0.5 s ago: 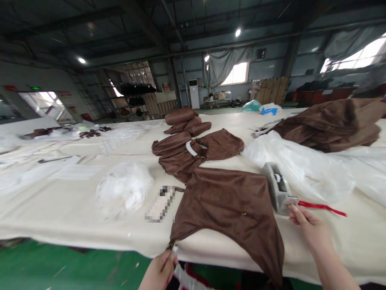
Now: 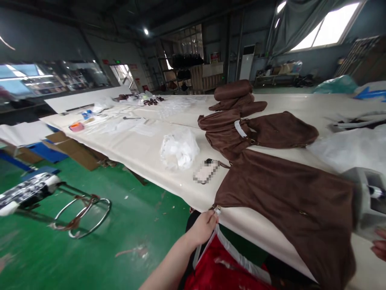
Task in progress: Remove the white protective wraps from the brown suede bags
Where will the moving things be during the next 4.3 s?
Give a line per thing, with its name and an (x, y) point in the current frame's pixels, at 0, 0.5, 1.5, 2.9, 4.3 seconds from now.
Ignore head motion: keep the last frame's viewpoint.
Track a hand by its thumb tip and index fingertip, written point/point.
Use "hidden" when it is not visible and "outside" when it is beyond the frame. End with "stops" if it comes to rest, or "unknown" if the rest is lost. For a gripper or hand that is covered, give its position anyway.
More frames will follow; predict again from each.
white protective strap wrap: (232, 250) (230, 248) (208, 249) (226, 247) (215, 245)
left hand: (218, 213)/(216, 224) (214, 208)/(215, 228) (221, 221)/(222, 234) (223, 221)/(218, 229) (202, 189)/(204, 195)

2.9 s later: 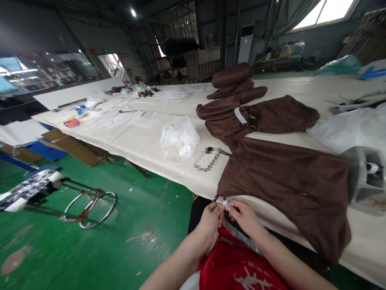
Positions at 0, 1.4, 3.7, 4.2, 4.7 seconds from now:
brown suede bag with front zipper: (286, 181) (289, 180) (282, 168) stops
white protective strap wrap: (229, 226) (219, 224) hidden hidden hidden
left hand: (225, 203)/(221, 211) (205, 175)/(206, 180) (216, 166)/(215, 168) unknown
right hand: (226, 207)/(228, 213) (227, 202)/(225, 210) outside unknown

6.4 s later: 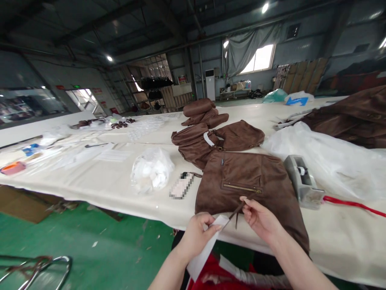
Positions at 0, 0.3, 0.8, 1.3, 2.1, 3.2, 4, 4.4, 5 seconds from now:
white protective paper strip: (206, 246) (212, 242) (218, 244) (219, 247) (234, 216) (234, 227) (252, 200) stops
left hand: (219, 226)/(214, 232) (220, 227)/(217, 235) (229, 235)/(227, 238) (233, 234)/(227, 240) (236, 210)/(237, 215) (246, 205)/(246, 212) (256, 197)/(255, 201) (252, 195)/(253, 200) (251, 204)/(252, 198)
right hand: (244, 201)/(244, 199) (254, 207)/(252, 206) (243, 207)/(242, 208) (247, 207)/(245, 208) (256, 198)/(244, 203) (264, 202)/(258, 191) (264, 204)/(257, 195) (255, 198)/(254, 207) (253, 199)/(255, 208)

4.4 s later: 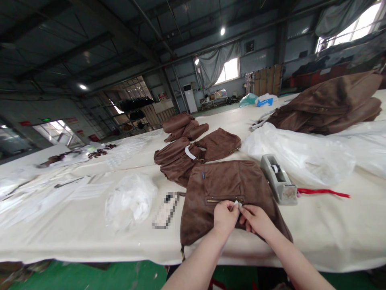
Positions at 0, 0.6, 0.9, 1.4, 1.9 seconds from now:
left hand: (236, 205)/(238, 210) (236, 215)/(236, 208) (237, 219)/(237, 207) (237, 213)/(237, 218) (231, 211)/(236, 220)
right hand: (238, 207)/(240, 218) (238, 210)/(241, 219) (238, 207)/(243, 221) (238, 209)/(240, 217) (280, 192)/(279, 190)

